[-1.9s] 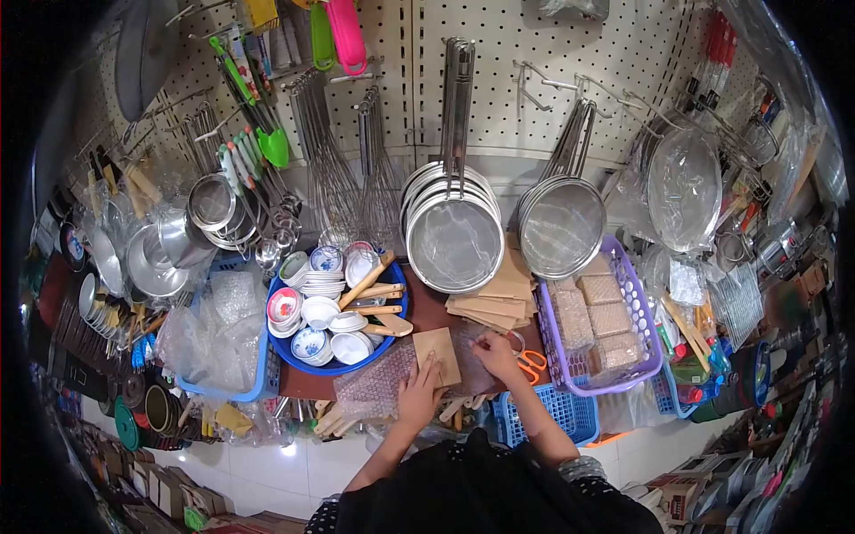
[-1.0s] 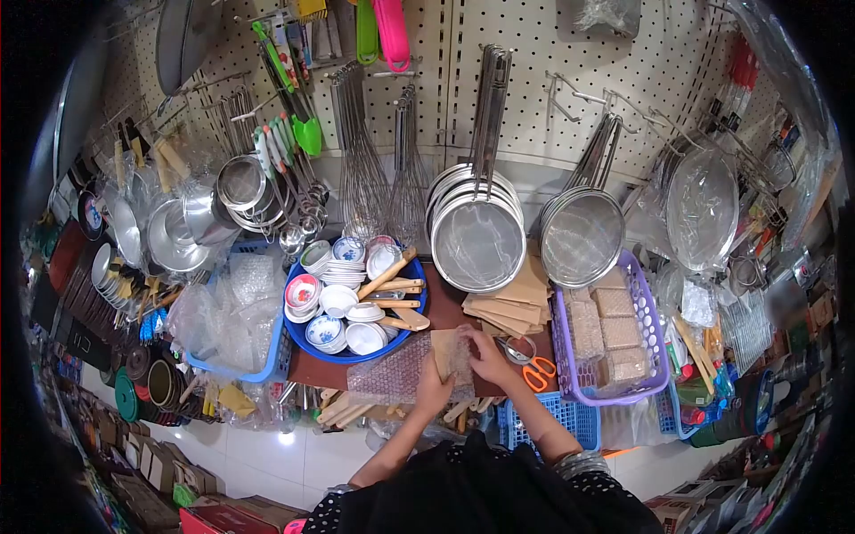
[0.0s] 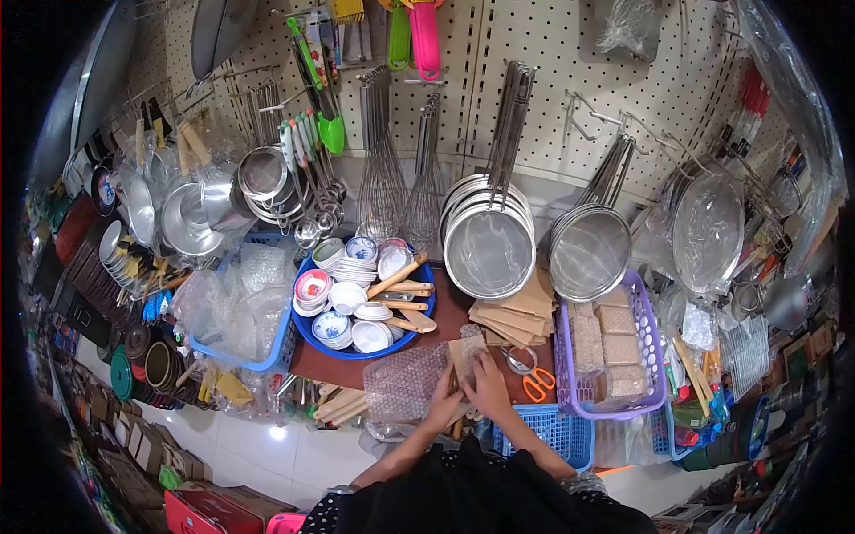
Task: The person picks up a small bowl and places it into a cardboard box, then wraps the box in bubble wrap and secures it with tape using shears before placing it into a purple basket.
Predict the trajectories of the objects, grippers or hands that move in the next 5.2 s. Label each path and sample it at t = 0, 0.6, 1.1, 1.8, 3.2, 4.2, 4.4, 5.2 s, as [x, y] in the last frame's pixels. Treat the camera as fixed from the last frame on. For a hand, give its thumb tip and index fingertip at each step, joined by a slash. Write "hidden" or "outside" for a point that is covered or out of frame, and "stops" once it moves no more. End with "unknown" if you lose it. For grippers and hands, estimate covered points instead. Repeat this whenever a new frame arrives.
sheet of bubble wrap: [418, 380] [424, 377] [425, 375] [445, 368] [466, 364] stops
left hand: [463, 392]/[452, 364] [412, 390]/[414, 397] [412, 391]/[419, 390] [451, 379]/[449, 371] [458, 395]/[457, 363] [484, 413]/[461, 368] [486, 412]/[465, 372] [485, 413]/[474, 373]
right hand: [463, 380]/[473, 358] [454, 382]/[471, 358] [450, 386]/[468, 363] [468, 396]/[463, 369] [478, 348]/[471, 369] [488, 373]/[485, 372] [488, 373]/[484, 373] [489, 377]/[488, 380]

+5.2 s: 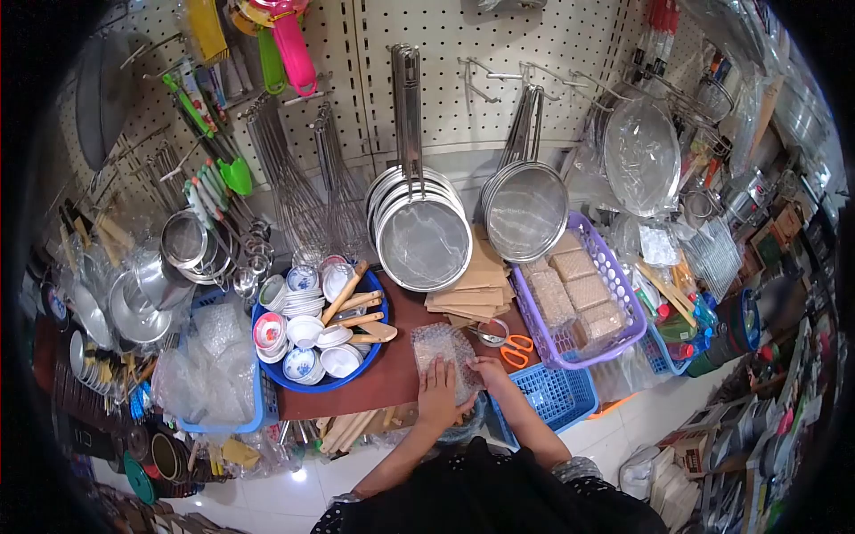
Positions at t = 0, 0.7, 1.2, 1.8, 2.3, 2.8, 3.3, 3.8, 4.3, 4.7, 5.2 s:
small brown cardboard box: [444, 360] [444, 354] [438, 358] [439, 360] [449, 363] [465, 364] [550, 346] [586, 317] [588, 291] [590, 279] [577, 254]
sheet of bubble wrap: [444, 358] [444, 351] [438, 357] [439, 360] [449, 363] [465, 366] [550, 346] [586, 319] [588, 292] [590, 280] [577, 254]
left hand: [474, 397]/[450, 363] [459, 397]/[452, 360] [429, 386]/[410, 356] [415, 361]/[427, 363] [424, 368]/[439, 364] [439, 372]/[451, 367] [539, 342]/[540, 339] [583, 309]/[576, 311] [579, 285]/[578, 284] [595, 284]/[581, 286] [580, 260]/[556, 269]
right hand: [467, 360]/[467, 363] [445, 365]/[451, 348] [439, 372]/[444, 351] [449, 369]/[460, 361] [472, 367]/[477, 361] [513, 364]/[500, 361] [586, 346]/[567, 350] [612, 311]/[589, 319] [629, 286]/[606, 289] [623, 285]/[612, 284] [604, 249]/[592, 253]

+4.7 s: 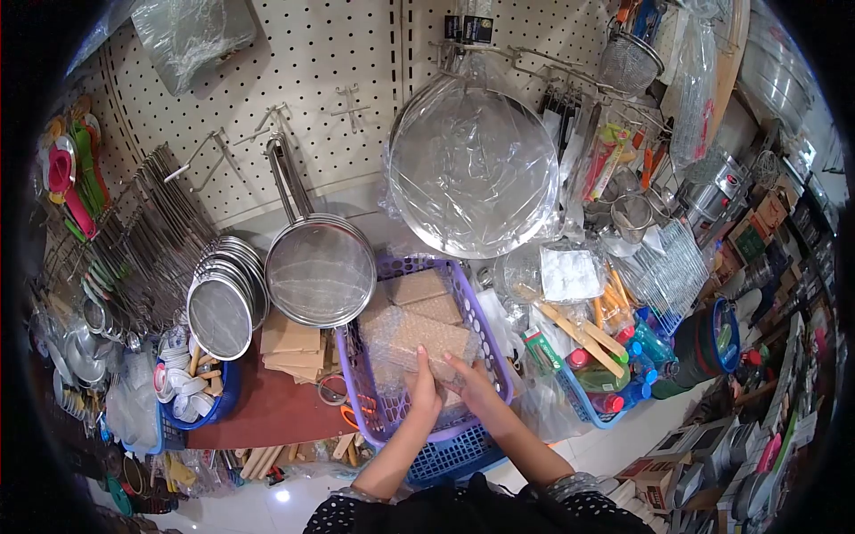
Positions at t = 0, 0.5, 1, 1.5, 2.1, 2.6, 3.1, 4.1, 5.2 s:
small brown cardboard box: [421, 342] [418, 307] [418, 299] [418, 296] [418, 296] [415, 296] [419, 309] [428, 323] [425, 308]
sheet of bubble wrap: [421, 343] [418, 307] [418, 299] [418, 296] [418, 296] [415, 296] [419, 309] [428, 323] [425, 308]
purple plastic basket: [422, 351] [422, 351] [422, 351] [422, 351] [422, 351] [420, 359] [422, 361] [423, 376] [428, 375]
left hand: [422, 350]/[419, 346] [405, 319]/[395, 324] [433, 344]/[414, 313] [412, 316]/[410, 293] [438, 344]/[424, 324] [480, 429]/[478, 429] [485, 441]/[485, 437] [367, 414]/[362, 393] [415, 339]/[392, 299]
right hand: [449, 356]/[454, 347] [444, 302]/[445, 302] [442, 305]/[467, 287] [441, 321]/[424, 294] [438, 323]/[425, 292] [431, 323]/[422, 291] [431, 337]/[423, 304] [497, 377]/[493, 347] [449, 326]/[439, 296]

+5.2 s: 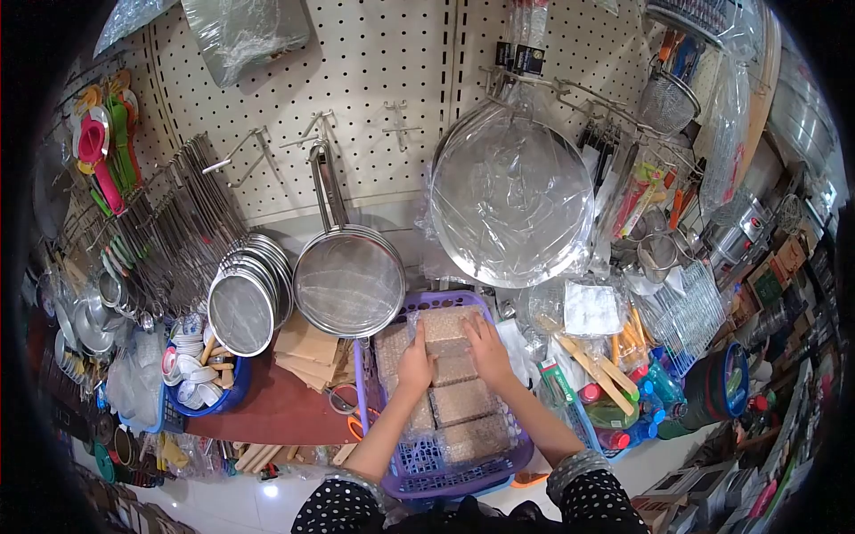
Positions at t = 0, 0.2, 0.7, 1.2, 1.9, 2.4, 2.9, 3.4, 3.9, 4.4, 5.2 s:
small brown cardboard box: [449, 330] [445, 323] [448, 316] [446, 299] stops
sheet of bubble wrap: [449, 330] [445, 323] [448, 316] [446, 299] stops
purple plastic basket: [444, 398] [444, 398] [444, 398] [443, 393] [445, 377] [443, 369] [438, 369] [431, 378] stops
brown cardboard box with flaps: hidden hidden hidden hidden hidden hidden hidden hidden [314, 332] [304, 350] [281, 397]
left hand: [435, 359]/[417, 317] [432, 350]/[414, 310] [433, 344]/[412, 306] [447, 464]/[433, 451] [445, 455]/[436, 457] [438, 437]/[430, 438] [427, 445]/[428, 438] [274, 382]/[273, 375] [285, 357]/[288, 340] [283, 389]/[283, 380] [260, 415]/[247, 385]
right hand: [471, 350]/[464, 320] [468, 341]/[462, 311] [465, 329]/[462, 303] [467, 442]/[468, 427] [466, 440]/[471, 439] [461, 423]/[468, 426] [459, 426]/[462, 419] [323, 401]/[324, 397] [307, 348]/[315, 355] [314, 369]/[321, 369] [311, 414]/[317, 407]

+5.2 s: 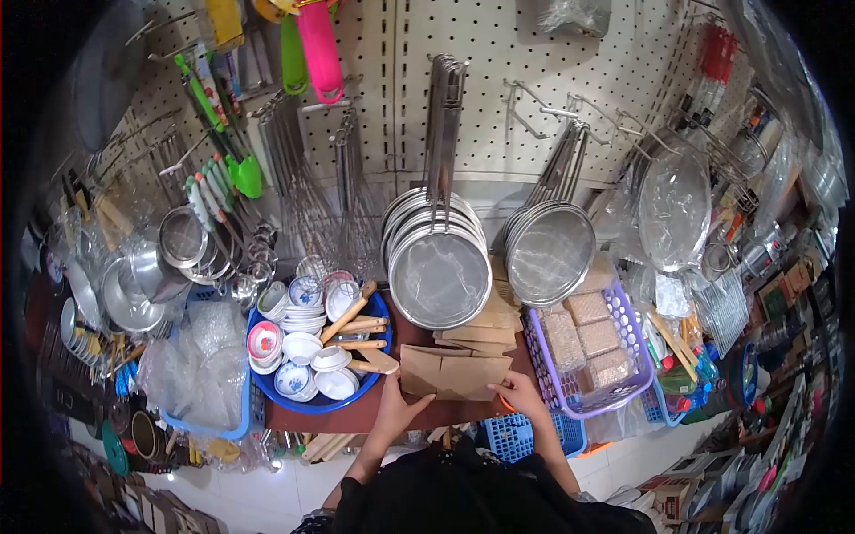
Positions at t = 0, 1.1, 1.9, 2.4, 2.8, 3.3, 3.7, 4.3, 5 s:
brown cardboard box with flaps: [454, 374] [432, 390] [428, 399] [438, 392] [437, 392] [437, 393] [437, 391] stops
left hand: [432, 398]/[406, 365] [427, 422]/[408, 377] [421, 421]/[407, 380] [420, 428]/[397, 376] [401, 402]/[392, 377] [412, 395]/[409, 378] [414, 395]/[405, 371] [400, 415]/[406, 388] [425, 399]/[397, 367]
right hand: [489, 388]/[492, 380] [453, 391]/[451, 378] [444, 417]/[425, 372] [475, 373]/[483, 354] [476, 377]/[465, 358] [458, 389]/[454, 365] [456, 388]/[452, 362] [478, 406]/[467, 378] [455, 393]/[463, 357]

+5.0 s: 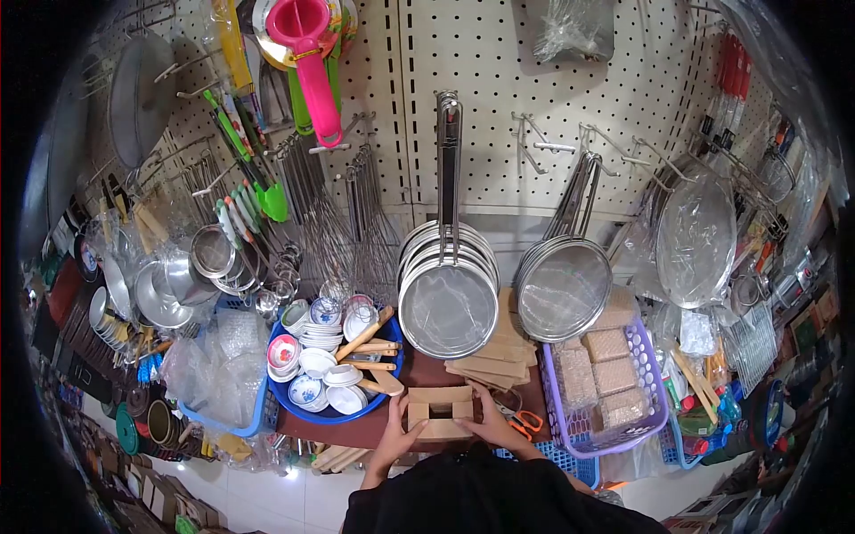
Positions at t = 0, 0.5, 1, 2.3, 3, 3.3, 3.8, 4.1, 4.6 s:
roll of clear tape: hidden hidden hidden [496, 398] [507, 406] [510, 426] [520, 438] [463, 458] [338, 466]
left hand: [427, 423]/[404, 389] [424, 423]/[420, 409] [416, 414]/[415, 402] [393, 402]/[396, 392] [443, 433]/[447, 442] [477, 409]/[499, 420] [494, 456]/[499, 452] [438, 484]/[440, 477] [336, 492]/[340, 491]
right hand: [457, 420]/[470, 387] [458, 422]/[466, 405] [462, 415]/[465, 401] [488, 400]/[488, 394] [509, 424]/[513, 415] [527, 450]/[523, 444] [538, 462]/[539, 446] [475, 487]/[492, 460] [355, 494]/[356, 471]

